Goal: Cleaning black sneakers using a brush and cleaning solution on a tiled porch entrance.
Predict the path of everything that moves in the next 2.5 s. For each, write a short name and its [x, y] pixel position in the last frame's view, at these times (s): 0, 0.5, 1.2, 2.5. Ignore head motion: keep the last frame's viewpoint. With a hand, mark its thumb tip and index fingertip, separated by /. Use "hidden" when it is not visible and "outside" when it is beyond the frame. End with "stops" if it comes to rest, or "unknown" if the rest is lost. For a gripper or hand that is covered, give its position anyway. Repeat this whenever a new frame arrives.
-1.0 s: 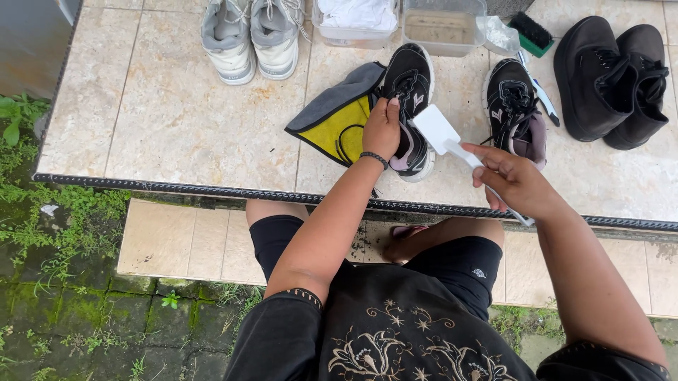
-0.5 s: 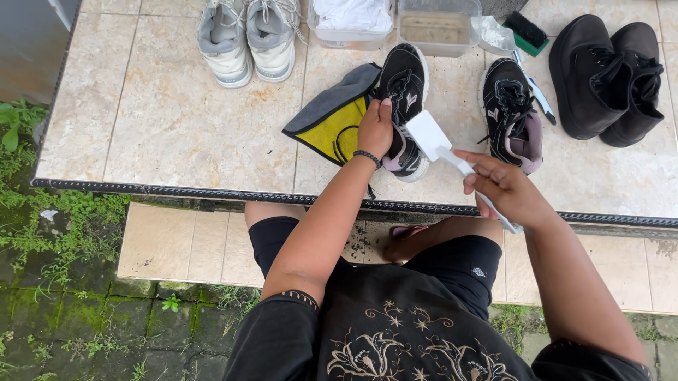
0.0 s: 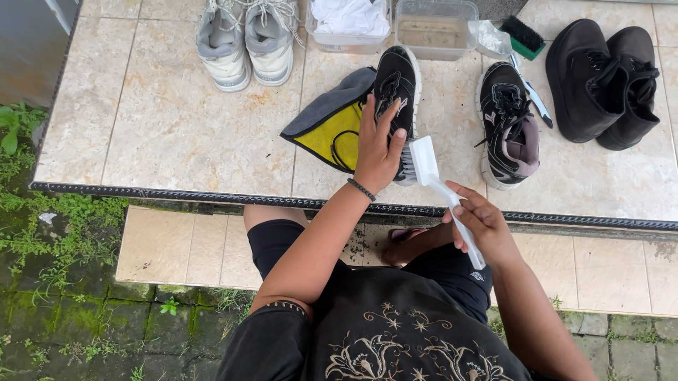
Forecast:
white scrub brush with long handle: [442, 189] [440, 133] [443, 134] [452, 140]
left hand: [401, 127]/[398, 97] [400, 129]/[402, 112] [395, 127]/[398, 111] [389, 130]/[395, 117]
right hand: [456, 210]/[447, 185] [451, 148]/[445, 126] [456, 150]/[450, 129] [466, 158]/[457, 135]

